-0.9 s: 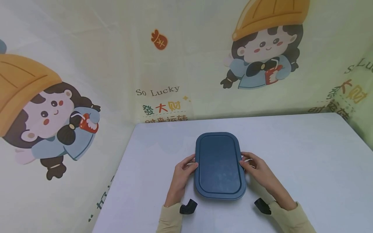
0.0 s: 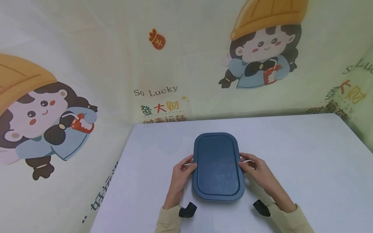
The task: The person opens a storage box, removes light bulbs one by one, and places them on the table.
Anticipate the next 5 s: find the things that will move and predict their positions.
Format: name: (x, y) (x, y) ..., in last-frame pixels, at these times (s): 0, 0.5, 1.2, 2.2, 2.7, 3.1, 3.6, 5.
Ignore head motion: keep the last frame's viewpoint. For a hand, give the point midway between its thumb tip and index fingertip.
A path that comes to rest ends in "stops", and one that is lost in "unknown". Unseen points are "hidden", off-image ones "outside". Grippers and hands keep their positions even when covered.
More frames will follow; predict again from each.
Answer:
dark blue box lid: (218, 166) (217, 165) (216, 162) (203, 164) (195, 165) (188, 167) (181, 167) (163, 170)
left hand: (195, 161) (194, 162) (192, 159) (179, 162) (171, 163) (165, 165) (158, 166) (142, 169)
right hand: (240, 160) (239, 158) (238, 155) (225, 157) (217, 159) (209, 161) (202, 162) (181, 166)

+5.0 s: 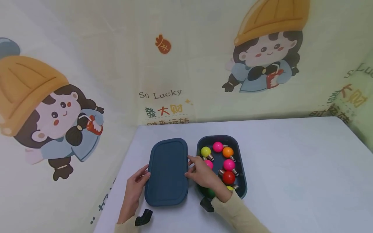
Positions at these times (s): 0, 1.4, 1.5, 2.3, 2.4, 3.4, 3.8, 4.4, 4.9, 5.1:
dark blue box lid: (168, 172) (161, 175) stops
left hand: (147, 171) (141, 175) (141, 176) (140, 177) (140, 177) (146, 172) (152, 170) (172, 166) (186, 167) (193, 170)
right hand: (186, 167) (176, 172) (176, 172) (175, 177) (174, 177) (178, 171) (183, 168) (196, 161) (206, 155) (208, 154)

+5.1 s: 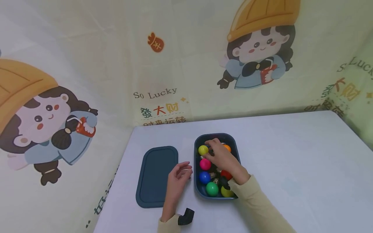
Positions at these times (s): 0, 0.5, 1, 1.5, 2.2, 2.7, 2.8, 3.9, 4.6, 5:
yellow light bulb: (203, 151) (203, 150) (203, 150) (202, 149) (202, 150) (204, 149) (205, 149) (220, 142) (230, 141) (235, 139)
right hand: (204, 151) (204, 152) (203, 151) (202, 150) (202, 151) (205, 149) (205, 149) (221, 144) (232, 144) (238, 142)

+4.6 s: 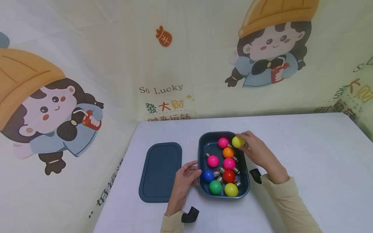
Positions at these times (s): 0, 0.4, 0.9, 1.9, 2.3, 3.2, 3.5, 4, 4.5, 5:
yellow light bulb: (238, 142) (244, 140) (249, 141) (252, 145) stops
right hand: (239, 144) (245, 142) (250, 143) (255, 145) (254, 145) (247, 144) (241, 146) (233, 151) (229, 157) (229, 158)

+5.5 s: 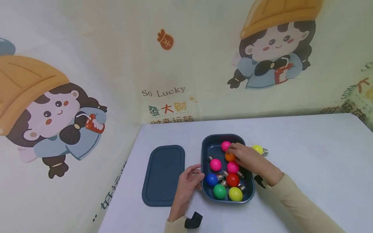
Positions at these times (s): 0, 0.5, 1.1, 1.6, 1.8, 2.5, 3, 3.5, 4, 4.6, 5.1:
orange light bulb: (230, 157) (229, 156) (227, 155) (227, 155) (229, 156) (242, 155) (250, 154) (256, 158) (257, 163) stops
right hand: (232, 161) (230, 160) (228, 160) (228, 160) (230, 161) (243, 160) (253, 161) (258, 164) (259, 168) (261, 169) (262, 167)

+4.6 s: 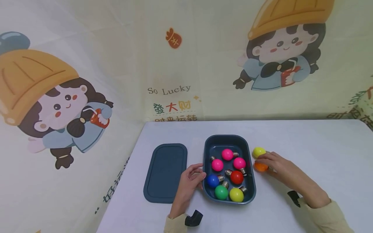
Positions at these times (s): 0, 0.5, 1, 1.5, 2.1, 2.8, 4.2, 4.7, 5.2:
orange light bulb: (261, 166) (263, 164) (263, 163) (264, 175) (264, 175) (264, 175) hidden hidden hidden
right hand: (264, 171) (265, 169) (263, 168) (259, 165) (252, 163) (239, 164) (233, 169) (231, 166) (236, 164)

